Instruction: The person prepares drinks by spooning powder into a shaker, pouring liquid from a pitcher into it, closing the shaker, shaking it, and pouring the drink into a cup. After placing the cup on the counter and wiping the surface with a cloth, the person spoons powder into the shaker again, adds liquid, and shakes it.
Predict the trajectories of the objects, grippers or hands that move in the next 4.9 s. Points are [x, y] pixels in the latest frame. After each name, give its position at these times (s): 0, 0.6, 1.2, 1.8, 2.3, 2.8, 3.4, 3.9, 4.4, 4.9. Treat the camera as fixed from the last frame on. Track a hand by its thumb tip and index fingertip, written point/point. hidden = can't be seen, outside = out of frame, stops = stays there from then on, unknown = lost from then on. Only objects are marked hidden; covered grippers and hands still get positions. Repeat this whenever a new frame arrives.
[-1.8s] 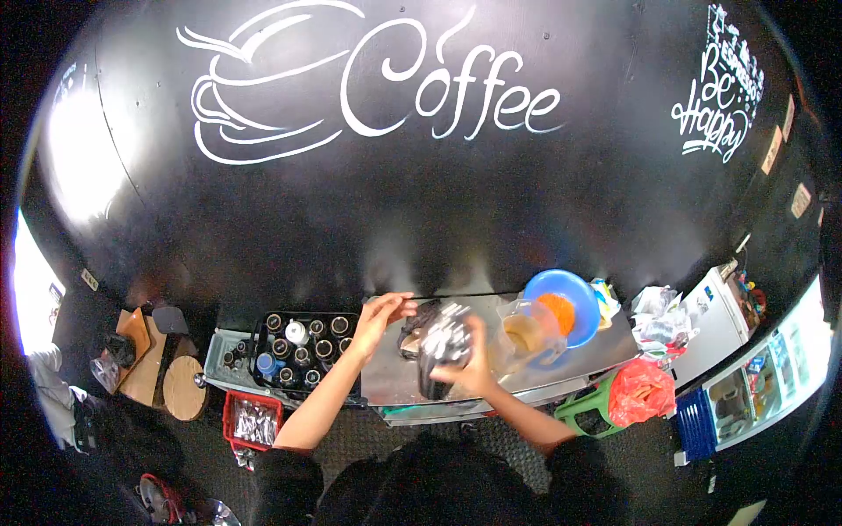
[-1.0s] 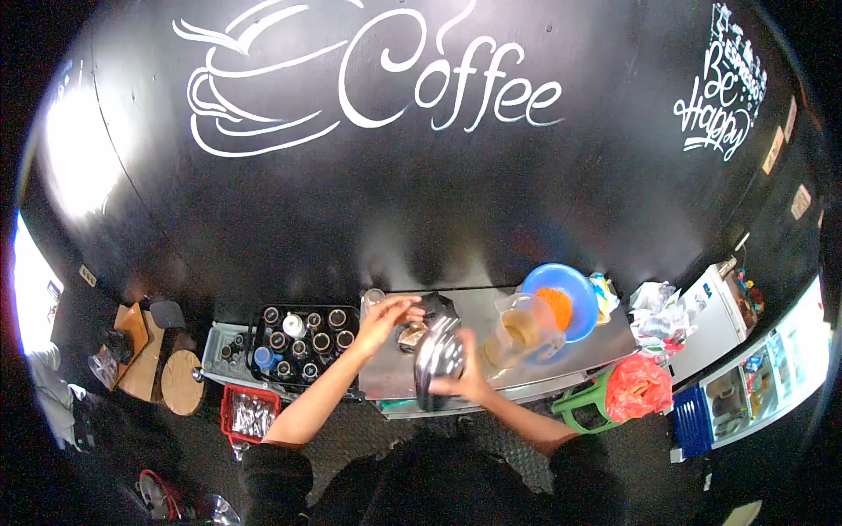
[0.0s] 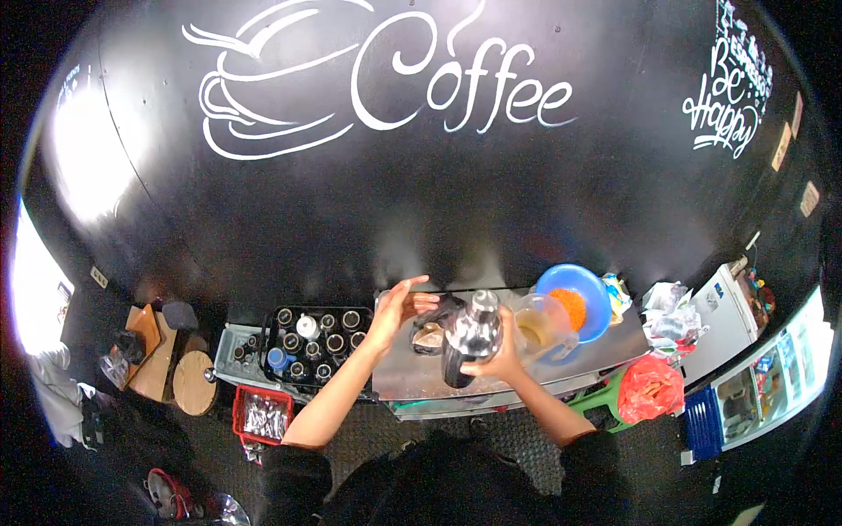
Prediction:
steel shaker body: [464, 360] [469, 330] [479, 317] [457, 341] [438, 368] [434, 368] [460, 345] [439, 389] [431, 374] [422, 383]
steel shaker lid: [478, 321] [529, 284] [530, 272] [521, 311] [440, 342] [441, 330] [479, 322] [452, 356] [443, 341] [428, 348]
left hand: [408, 280]/[426, 278] [414, 287]/[439, 290] [417, 292]/[446, 296] [408, 305]/[452, 318] [431, 340]/[454, 345] [431, 345]/[451, 351] [433, 326]/[452, 332] [435, 372]/[453, 376] [416, 358]/[434, 361] [402, 372]/[423, 373]
right hand: [462, 371]/[490, 304] [492, 329]/[509, 284] [494, 327]/[531, 267] [476, 354]/[497, 297] [419, 389]/[453, 329] [422, 381]/[458, 315] [436, 373]/[484, 317] [430, 392]/[466, 347] [421, 379]/[458, 332] [415, 376]/[440, 336]

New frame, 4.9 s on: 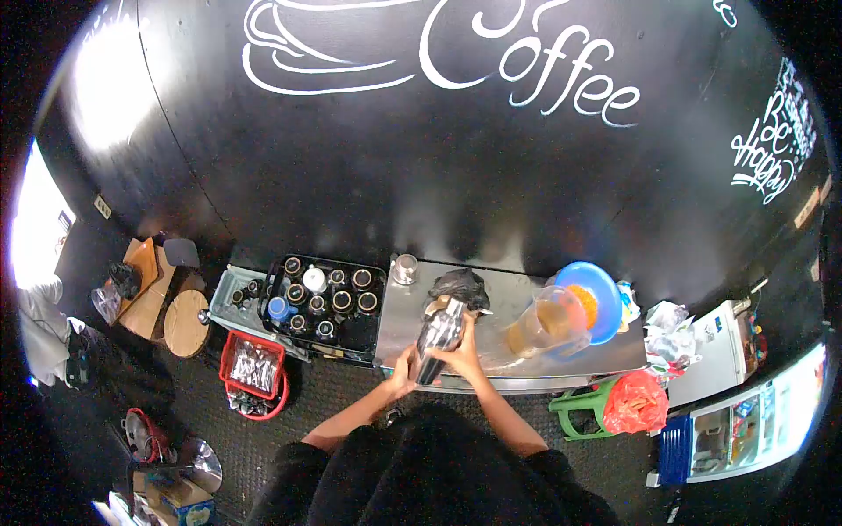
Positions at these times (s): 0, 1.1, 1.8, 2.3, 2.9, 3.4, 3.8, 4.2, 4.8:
steel shaker body: [433, 358] [438, 330] [439, 323] [439, 323] [439, 323] [439, 323] [439, 323] [439, 323] [448, 326]
black paper cup with white inside: [325, 330] [325, 330] [325, 330] [325, 330] [325, 330] [318, 306] [366, 315] [408, 324] [417, 341]
left hand: [414, 343]/[433, 347] [437, 346]/[421, 322] [351, 338]/[344, 326] [324, 359]/[325, 328] [311, 368]/[310, 336] [307, 326]/[316, 330] [362, 328]/[370, 298] [413, 351]/[416, 304] [418, 362]/[415, 323]
right hand: [428, 350]/[460, 312] [430, 343]/[450, 299] [380, 296]/[387, 277] [334, 339]/[348, 329] [313, 339]/[337, 317] [307, 319]/[333, 298] [353, 337]/[386, 305] [434, 335]/[450, 317] [440, 332]/[462, 303]

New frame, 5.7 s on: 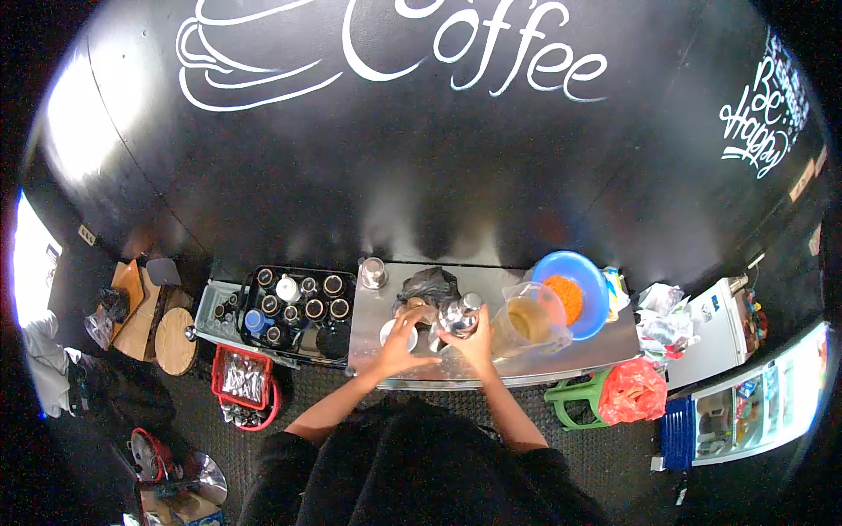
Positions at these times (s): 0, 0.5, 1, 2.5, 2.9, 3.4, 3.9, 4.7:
steel shaker body: [449, 330] [450, 340] [448, 342] [442, 347] [445, 354] [433, 342] [431, 343] [445, 368]
left hand: [439, 362]/[423, 307] [460, 362]/[458, 317] [457, 369]/[460, 323] [455, 371]/[454, 318] [450, 384]/[460, 330] [452, 358]/[436, 309] [444, 369]/[442, 313] [447, 402]/[458, 345]
right hand: [439, 332]/[473, 306] [449, 338]/[475, 309] [450, 342]/[465, 311] [451, 349]/[460, 295] [461, 362]/[459, 297] [432, 332]/[455, 287] [440, 345]/[446, 287] [482, 364]/[448, 305]

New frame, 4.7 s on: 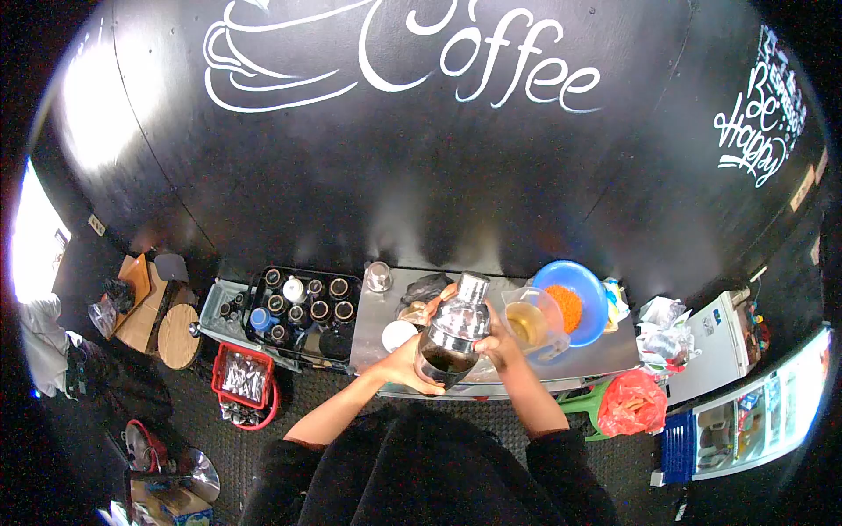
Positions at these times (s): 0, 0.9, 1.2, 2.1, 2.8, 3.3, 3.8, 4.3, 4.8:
steel shaker body: [443, 362] [378, 347] [373, 348] [372, 341] [421, 350] [434, 353] stops
steel shaker lid: [464, 312] [454, 349] [459, 347] [471, 336] stops
left hand: [443, 392]/[456, 338] [390, 373]/[379, 332] [381, 369]/[370, 335] [376, 359]/[366, 325] [432, 375]/[418, 329] [387, 341]/[381, 327] [392, 356]/[385, 338] [386, 353]/[387, 349] [387, 352]/[387, 353]
right hand: [477, 349]/[447, 295] [450, 333]/[452, 336] [446, 345]/[466, 339] [426, 349]/[434, 321] [414, 372]/[426, 331] [428, 377]/[447, 342] [427, 378]/[451, 343] [435, 376]/[449, 341] [438, 375]/[449, 342]

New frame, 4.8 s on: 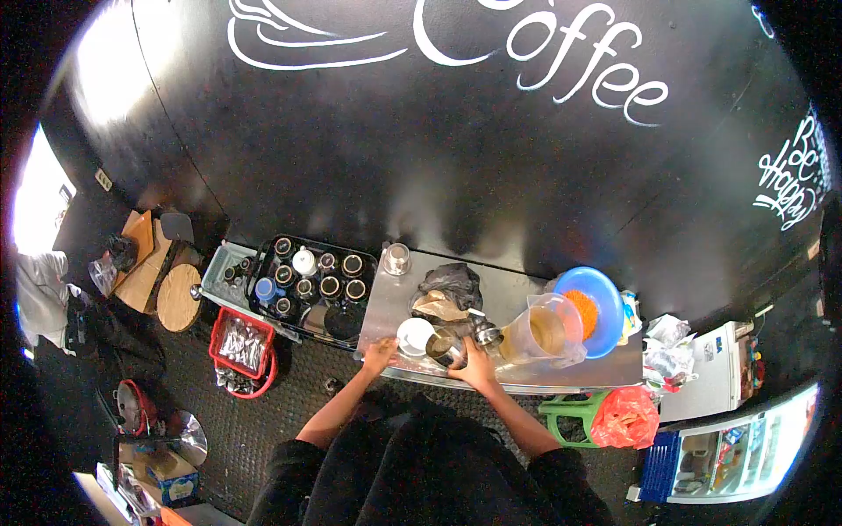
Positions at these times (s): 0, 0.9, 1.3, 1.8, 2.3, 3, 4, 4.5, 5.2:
steel shaker body: [446, 348] [446, 347] [446, 347] [445, 347] [441, 344] [442, 345] [441, 345] [441, 345] [457, 326]
right hand: [449, 372]/[464, 339] [453, 369]/[463, 335] [454, 369]/[463, 336] [455, 369]/[462, 333] [453, 367]/[456, 331] [453, 367]/[457, 333] [450, 370]/[455, 334] [450, 370]/[457, 333] [441, 347]/[469, 319]

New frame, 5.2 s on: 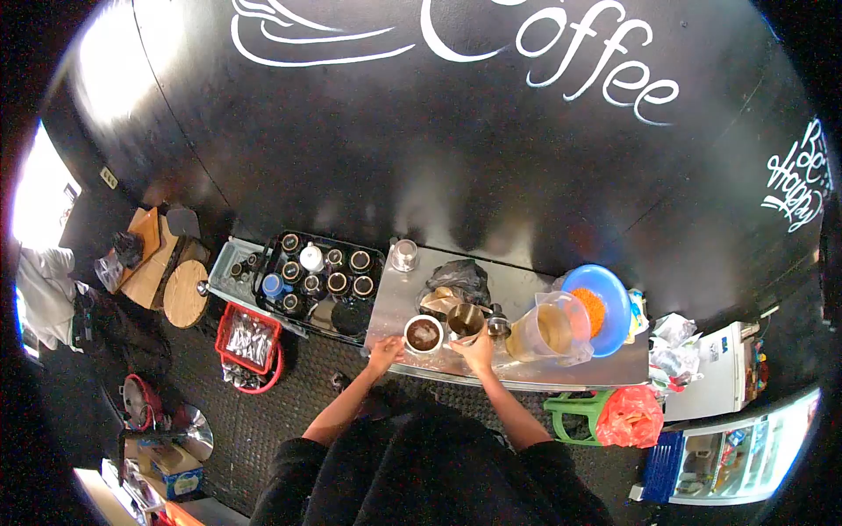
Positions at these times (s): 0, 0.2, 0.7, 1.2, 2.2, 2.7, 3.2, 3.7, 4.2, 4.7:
black paper cup with white inside: [422, 334] [422, 334] [422, 334] [420, 332] [435, 348] [436, 354] [358, 376] [225, 432] [164, 466] [134, 497]
left hand: [403, 339]/[404, 341] [403, 339]/[404, 340] [402, 339]/[404, 341] [400, 349]/[405, 343] [401, 315]/[426, 319] [407, 333]/[416, 324] [310, 367]/[325, 360] [178, 441]/[186, 434] [139, 484]/[142, 480] unknown
right hand: [448, 344]/[477, 317] [450, 339]/[480, 317] [419, 364]/[438, 327] [405, 346]/[438, 310] [438, 384]/[439, 318] [444, 399]/[434, 334] [354, 430]/[329, 367] [219, 484]/[176, 433] [158, 498]/[127, 468] unknown

